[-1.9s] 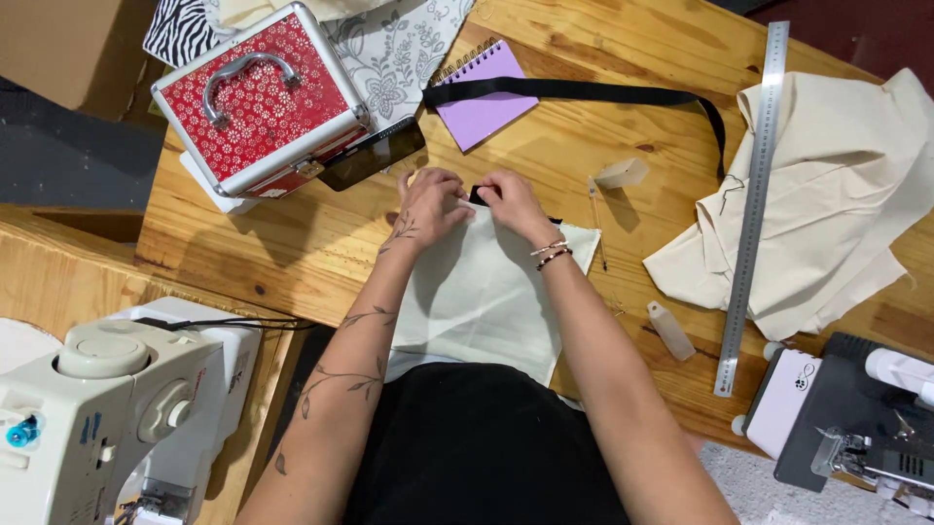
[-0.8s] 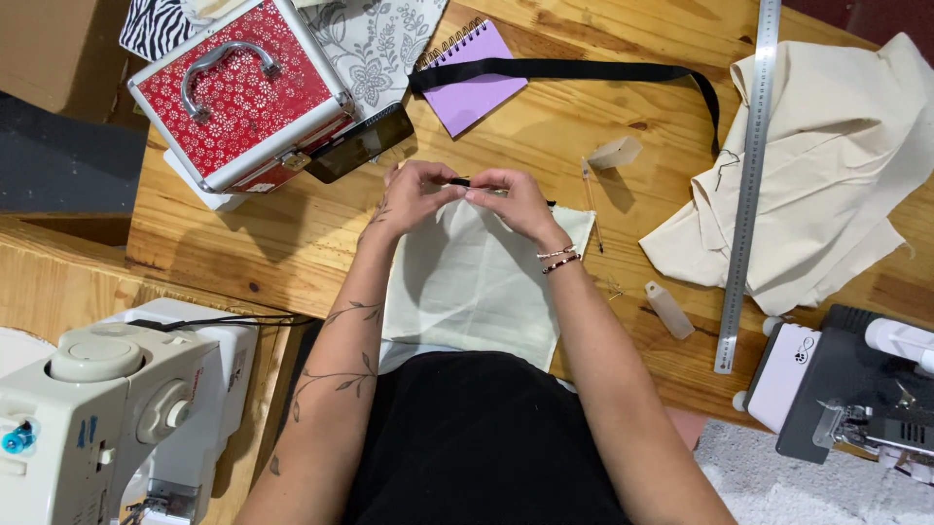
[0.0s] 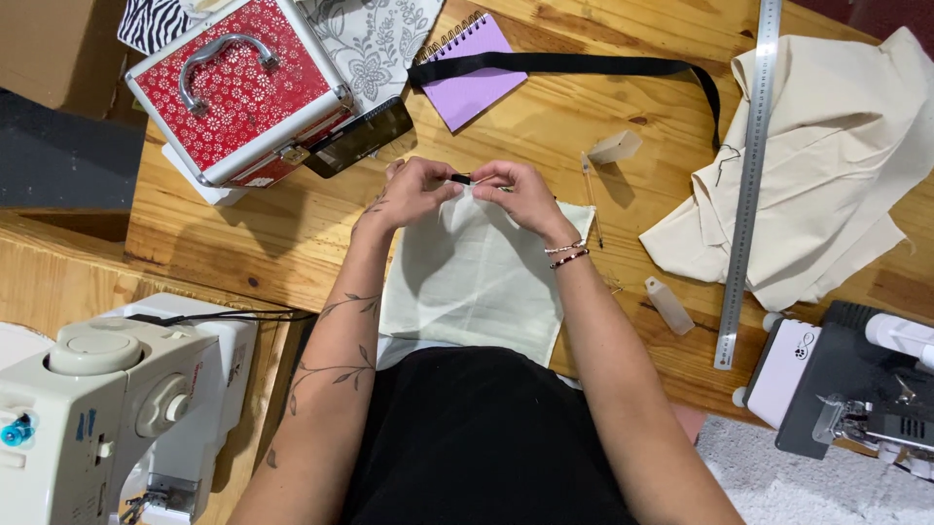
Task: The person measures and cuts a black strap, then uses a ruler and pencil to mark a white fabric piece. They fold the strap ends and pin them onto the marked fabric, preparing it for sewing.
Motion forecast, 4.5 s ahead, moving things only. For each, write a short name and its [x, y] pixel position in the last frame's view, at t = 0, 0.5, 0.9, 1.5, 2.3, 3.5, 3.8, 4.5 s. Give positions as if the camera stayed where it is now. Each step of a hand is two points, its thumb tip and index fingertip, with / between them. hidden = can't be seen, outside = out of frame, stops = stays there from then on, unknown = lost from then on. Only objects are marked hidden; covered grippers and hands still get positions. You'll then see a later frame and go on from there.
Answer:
white folded fabric piece: [474, 277] [474, 275] [474, 275] [472, 274] [470, 275] [474, 273] [477, 269] [493, 268]
right hand: [472, 195]/[471, 175] [471, 187]/[469, 177] [472, 177]/[471, 179] [470, 170]/[470, 180] [466, 197]/[468, 167] [469, 199]/[477, 172] [514, 178]/[525, 159] [600, 288]/[607, 274]

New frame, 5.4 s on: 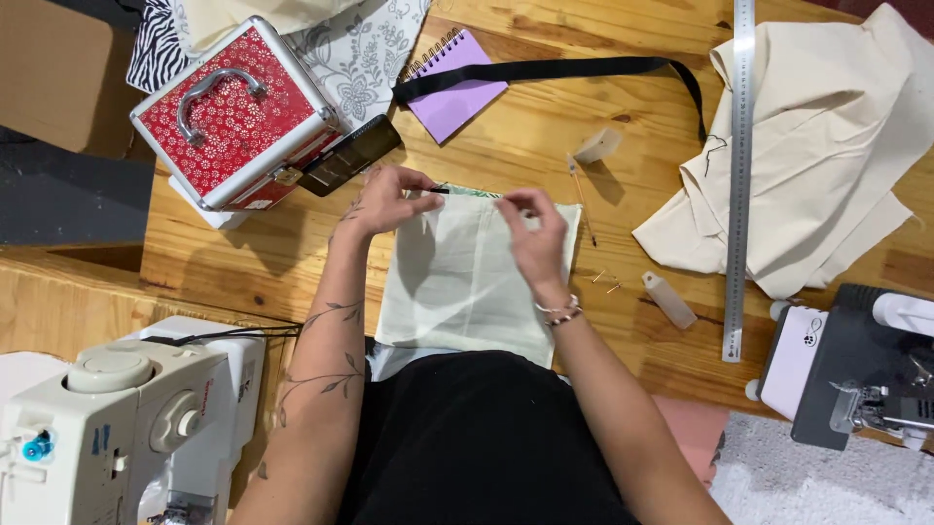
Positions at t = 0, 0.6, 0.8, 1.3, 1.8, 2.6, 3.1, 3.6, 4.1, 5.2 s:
small sewing pin: [495, 200] [449, 196] [444, 198] [441, 204] [440, 202] [443, 196] [446, 187] [448, 178] stops
left hand: [438, 202]/[439, 194] [440, 201]/[439, 195] [439, 200]/[438, 194] [434, 203]/[430, 196] [437, 205]/[437, 196] [430, 207]/[440, 205] [442, 208]/[450, 205] [445, 210]/[451, 204] [478, 270]/[455, 219] [470, 236]/[444, 188]
right hand: [494, 201]/[502, 195] [448, 197]/[454, 196] [447, 199]/[453, 202] [442, 211]/[454, 209] [440, 209]/[449, 208] [448, 208]/[456, 202] [449, 224]/[460, 208] [541, 216]/[544, 203] [497, 267]/[505, 232] [515, 238]/[542, 205]

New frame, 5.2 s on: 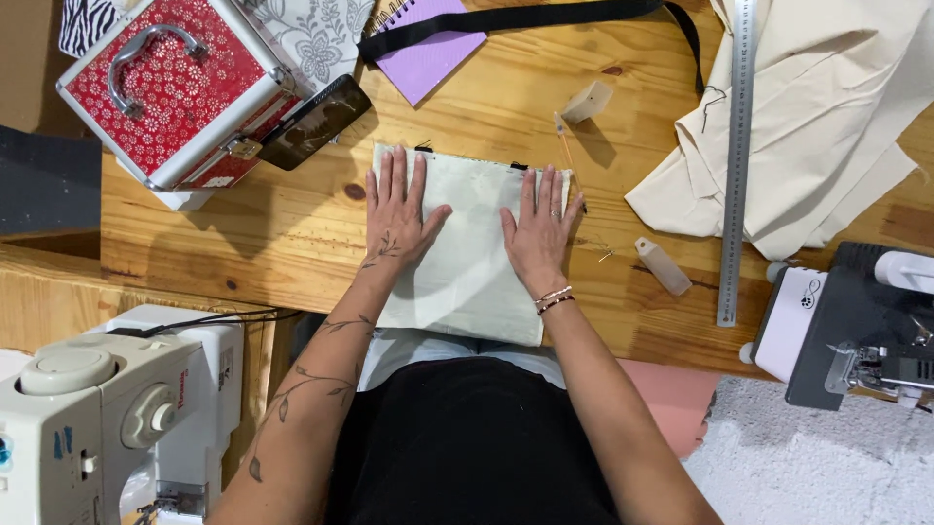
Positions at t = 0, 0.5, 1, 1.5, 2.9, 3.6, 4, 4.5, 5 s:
left hand: [453, 207]/[422, 156] [455, 203]/[430, 155] [501, 215]/[510, 175] [511, 220]/[521, 183] [460, 218]/[430, 159] [458, 214]/[432, 157] [457, 214]/[431, 157] [457, 213]/[430, 158] [445, 206]/[428, 159]
right hand: [501, 208]/[529, 171] [475, 225]/[496, 178] [495, 226]/[504, 179] [517, 209]/[544, 174] [495, 209]/[521, 168] [494, 207]/[520, 166] [495, 207]/[517, 166] stops

